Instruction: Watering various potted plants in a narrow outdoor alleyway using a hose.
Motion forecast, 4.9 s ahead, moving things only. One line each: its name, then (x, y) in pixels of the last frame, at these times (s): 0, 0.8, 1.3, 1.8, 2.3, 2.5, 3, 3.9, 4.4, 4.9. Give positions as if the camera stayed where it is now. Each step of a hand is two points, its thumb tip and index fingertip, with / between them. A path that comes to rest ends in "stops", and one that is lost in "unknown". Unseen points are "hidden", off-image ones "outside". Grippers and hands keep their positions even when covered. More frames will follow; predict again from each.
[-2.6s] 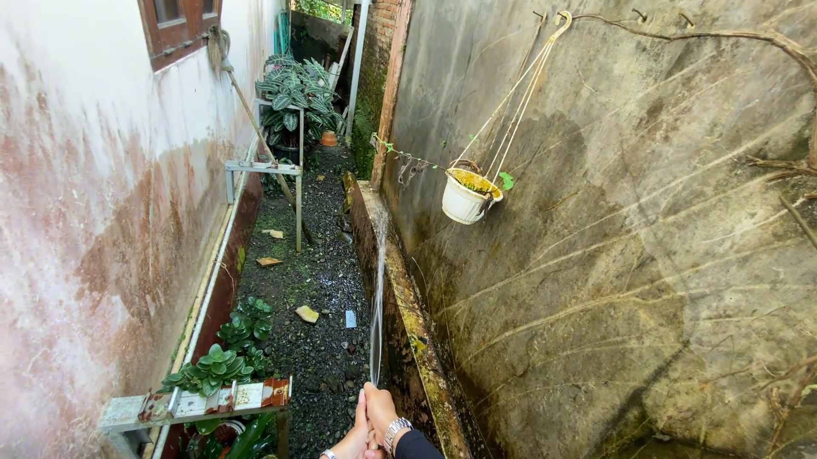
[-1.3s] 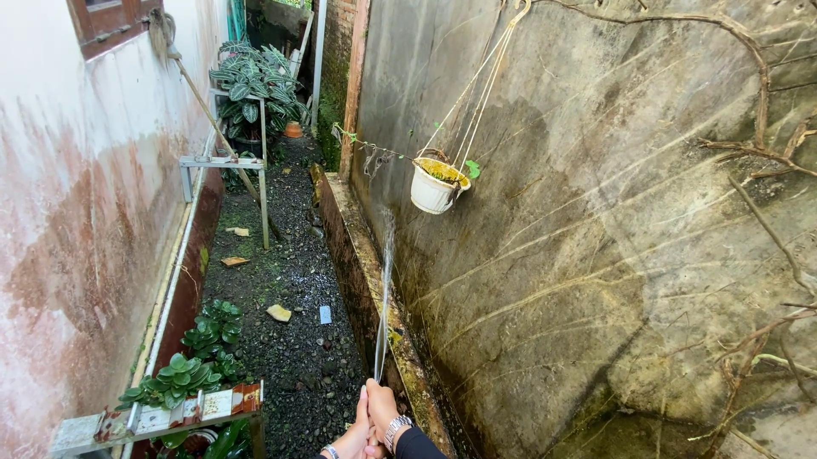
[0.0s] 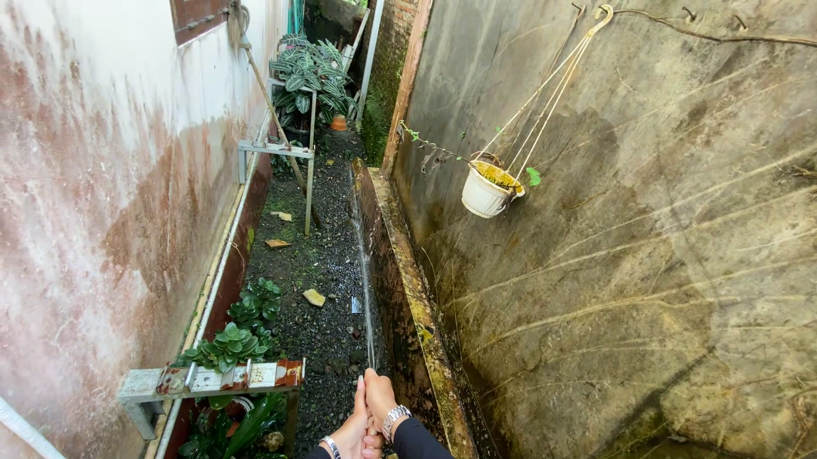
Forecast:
orange garden hose: (370, 431) (366, 423) (366, 422) (367, 419) (364, 439) (367, 437) outside outside outside outside
left hand: (362, 380)/(392, 408) (358, 373)/(379, 412) (360, 370)/(377, 412) (358, 369)/(372, 413) (357, 362)/(370, 407) (360, 361)/(372, 407) (389, 413)/outside outside outside outside
right hand: (367, 373)/(365, 392) (364, 363)/(359, 382) (366, 362)/(360, 380) (365, 361)/(360, 379) (366, 353)/(360, 373) (369, 352)/(362, 371) (397, 399)/(386, 419) outside outside unknown

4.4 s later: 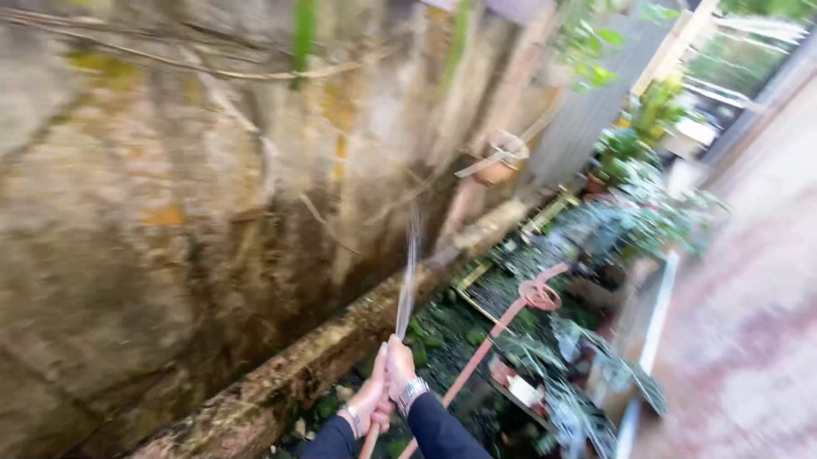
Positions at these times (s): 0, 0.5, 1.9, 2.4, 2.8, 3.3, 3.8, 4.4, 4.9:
orange garden hose: (371, 437) (438, 420) hidden (558, 298) (535, 292) (541, 302) (556, 313) (556, 312) (549, 313)
left hand: (383, 352)/(393, 395) (453, 329)/(462, 374) unknown
right hand: (394, 335)/(386, 351) (463, 318)/(456, 335) unknown

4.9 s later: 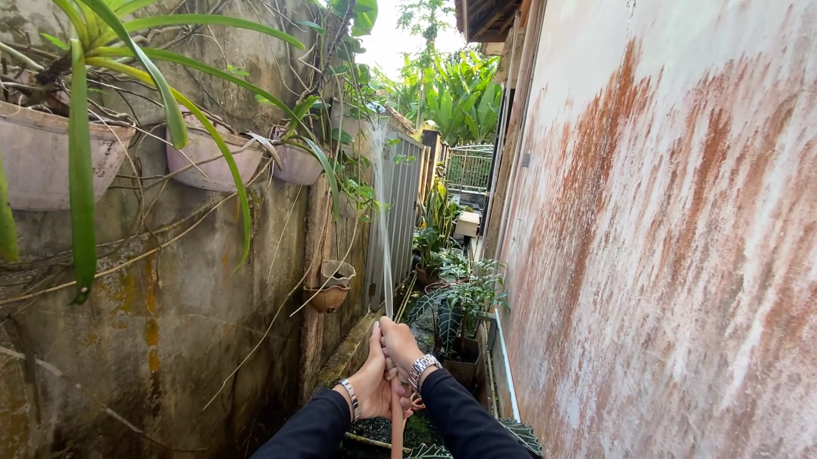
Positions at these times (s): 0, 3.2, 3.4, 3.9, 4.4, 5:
orange garden hose: (397, 425) outside outside outside outside outside
right hand: (383, 322)/(386, 340) outside outside outside outside outside

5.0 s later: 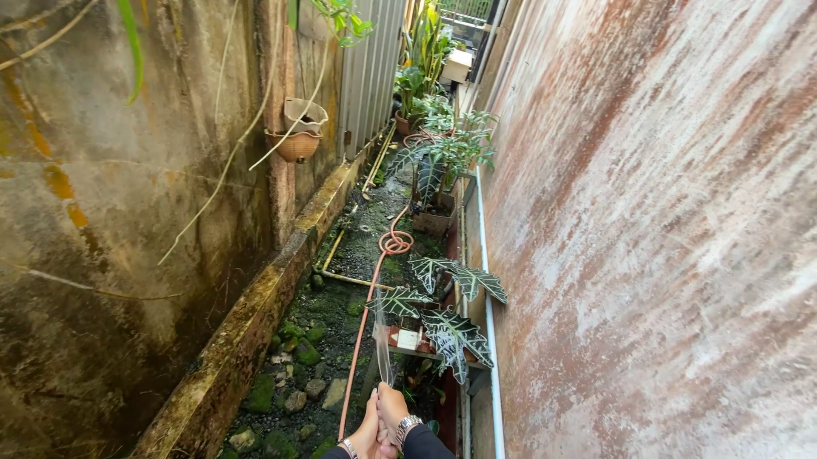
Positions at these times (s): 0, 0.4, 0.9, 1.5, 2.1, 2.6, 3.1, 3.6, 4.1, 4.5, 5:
orange garden hose: (349, 389) (354, 381) (419, 451) (410, 441) (405, 430) (374, 453) (357, 444) (370, 435) outside outside (406, 453)
left hand: (379, 387)/(385, 421) (406, 390)/(420, 420) (421, 369)/(428, 416) (404, 354)/(412, 402) (400, 344)/(408, 393) (367, 388)/(380, 428) (340, 358)/(355, 401) (359, 379)/(374, 419) (313, 384)/(332, 430) (352, 374)/(361, 419) (409, 354)/(409, 402)
right hand: (381, 384)/(381, 400) (409, 389)/(408, 404) (427, 365)/(421, 381) (413, 347)/(405, 364) (409, 336)/(402, 353) (371, 381)/(366, 398) (346, 353)/(348, 367) (361, 372)/(361, 386) (320, 376)/(323, 393) (359, 366)/(358, 383) (411, 350)/(416, 368)

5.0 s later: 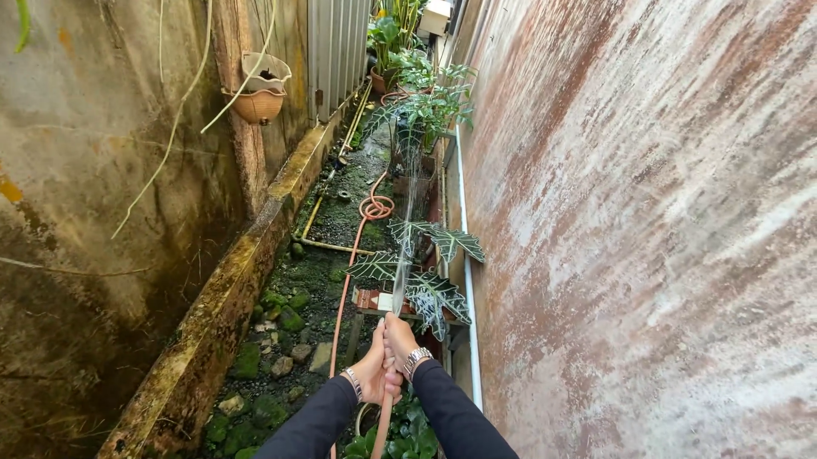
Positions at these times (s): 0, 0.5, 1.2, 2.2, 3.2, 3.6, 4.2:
orange garden hose: (386, 411) (396, 399) (390, 410) (413, 399) stops
left hand: (382, 319)/(385, 365) (388, 339)/(401, 384) (407, 354)/(403, 372) (431, 334)/(427, 356) (441, 342)/(436, 361) (441, 342)/(435, 362) (446, 338)/(438, 357)
right hand: (386, 315)/(392, 332) (395, 315)/(396, 328) (396, 308)/(403, 320) (413, 295)/(421, 302) (425, 301)/(430, 308) (428, 303)/(435, 312) (438, 297)/(440, 308)

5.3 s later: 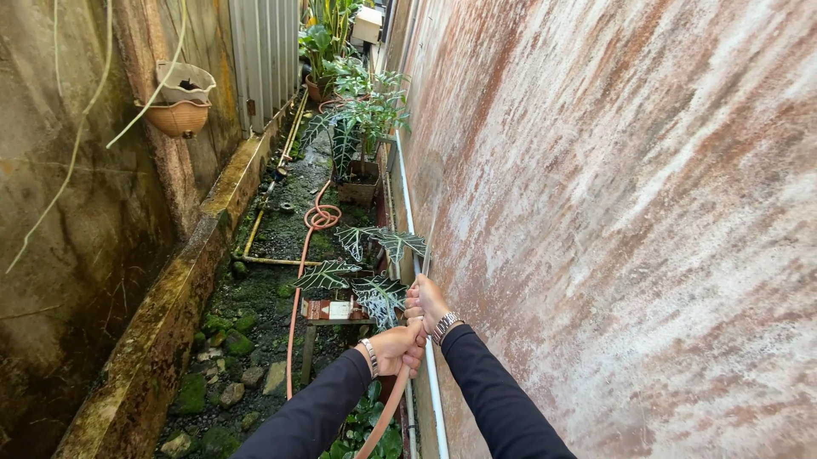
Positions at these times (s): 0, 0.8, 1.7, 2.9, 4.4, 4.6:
orange garden hose: (398, 386) (402, 391) outside outside outside outside
left hand: (424, 323)/(419, 341) (428, 328)/(422, 348) (376, 425)/(368, 450) outside outside outside
right hand: (412, 282)/(420, 292) (415, 287)/(423, 298) (368, 364)/(373, 384) (357, 438)/outside (390, 422)/(396, 444) (388, 410)/(393, 433)

